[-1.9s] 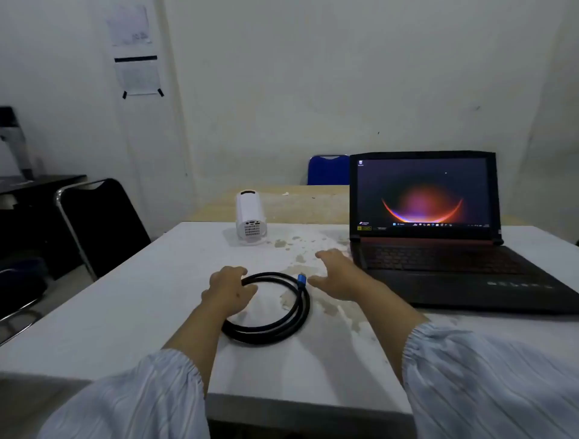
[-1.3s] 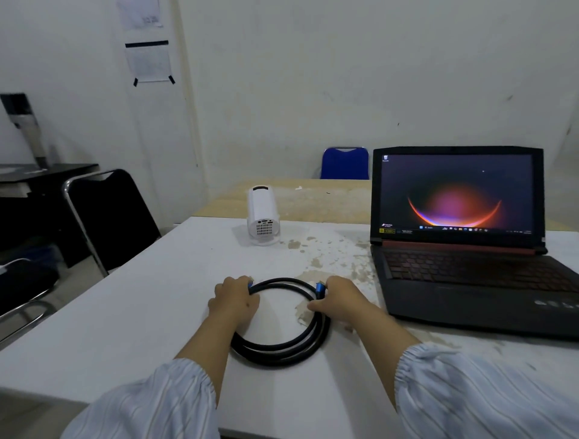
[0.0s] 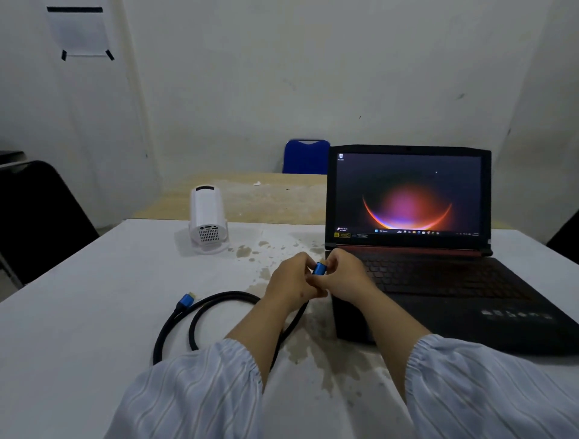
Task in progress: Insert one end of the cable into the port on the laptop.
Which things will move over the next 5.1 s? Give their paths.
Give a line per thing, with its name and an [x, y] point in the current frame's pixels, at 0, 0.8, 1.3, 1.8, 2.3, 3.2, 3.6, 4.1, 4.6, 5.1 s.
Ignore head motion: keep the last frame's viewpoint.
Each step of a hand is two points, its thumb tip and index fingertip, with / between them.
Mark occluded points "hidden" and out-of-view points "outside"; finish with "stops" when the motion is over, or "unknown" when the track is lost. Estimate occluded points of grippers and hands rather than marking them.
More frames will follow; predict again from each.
black cable with blue connectors: [222, 321] [226, 305] [222, 297] [222, 296] [222, 276] [221, 279] [220, 278] [221, 278] [221, 273] [221, 269]
left hand: [328, 291]/[314, 267] [316, 270]/[315, 266] stops
right hand: [303, 277]/[328, 270] [356, 257]/[348, 249] [350, 252]/[342, 252] [350, 249]/[341, 251] [351, 252]/[340, 252] [352, 256]/[341, 251] [352, 257]/[341, 252] [351, 258]/[342, 252] [351, 258]/[340, 252] [349, 259]/[342, 257]

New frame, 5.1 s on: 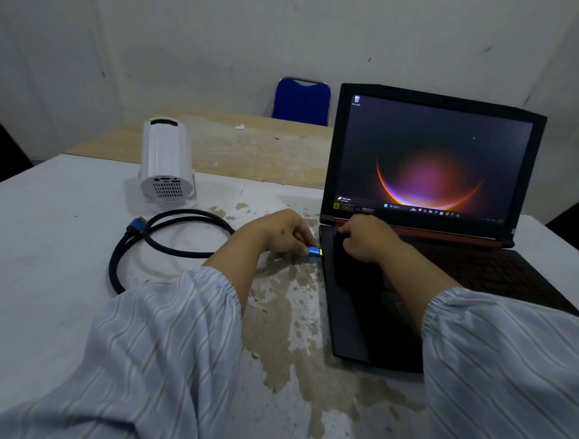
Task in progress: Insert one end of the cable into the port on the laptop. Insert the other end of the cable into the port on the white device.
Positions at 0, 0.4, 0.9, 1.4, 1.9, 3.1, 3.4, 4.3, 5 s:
black cable with blue connectors: [174, 247] [178, 250] [174, 257] [174, 257] [174, 257] [174, 257] [174, 257] [172, 268] [134, 300]
white mini projector: [166, 164] [166, 164] [166, 164] [166, 164] [166, 156] [249, 181] [250, 192] stops
left hand: [305, 250]/[314, 245] [307, 252]/[316, 245] [297, 228]/[297, 216] [162, 170]/[145, 151] [159, 158]/[144, 148] [249, 176]/[235, 173] [250, 167]/[238, 187] [135, 226]/[141, 220] [151, 226]/[160, 223]
right hand: [349, 240]/[339, 235] [344, 237]/[341, 235] [303, 223]/[306, 220] [194, 180]/[212, 156] [165, 168]/[189, 150] [262, 186]/[269, 174] [261, 176]/[258, 188] [198, 195]/[206, 180] [165, 226]/[159, 241]

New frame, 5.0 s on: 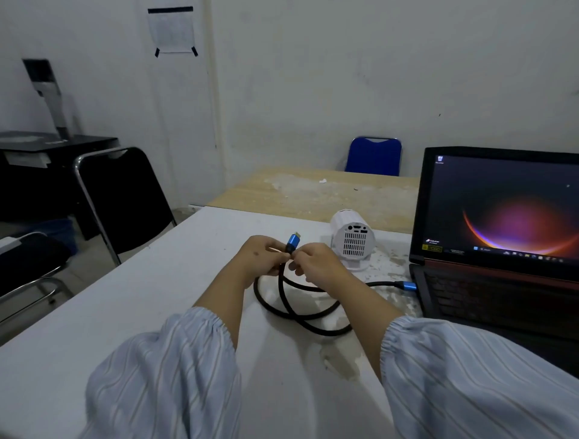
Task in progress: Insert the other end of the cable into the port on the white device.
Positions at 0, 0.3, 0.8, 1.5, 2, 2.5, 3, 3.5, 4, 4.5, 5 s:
black cable with blue connectors: [300, 299] [316, 294] [336, 288] [344, 287] [341, 286] [345, 284] [352, 285] stops
white mini projector: [352, 238] [352, 238] [352, 238] [352, 233] [352, 233] [351, 234] [350, 236] [349, 236] [350, 236] [354, 227] [356, 219]
left hand: [288, 256]/[292, 254] [319, 240]/[319, 239] [370, 225]/[370, 226] [340, 217]/[345, 211] [341, 225]/[354, 216] [339, 227]/[353, 217] [338, 229]/[353, 218] [339, 229]/[355, 218] [349, 217]/[338, 231] [348, 223]/[347, 230] [344, 226]/[341, 216]
right hand: [298, 256]/[291, 267] [318, 233]/[313, 242] [369, 226]/[364, 226] [366, 240]/[369, 245] [355, 242]/[356, 246] [358, 238]/[361, 243] [357, 231]/[359, 237] [356, 231]/[369, 232] [359, 216]/[372, 227] [351, 229]/[361, 229] [345, 236]/[365, 229]

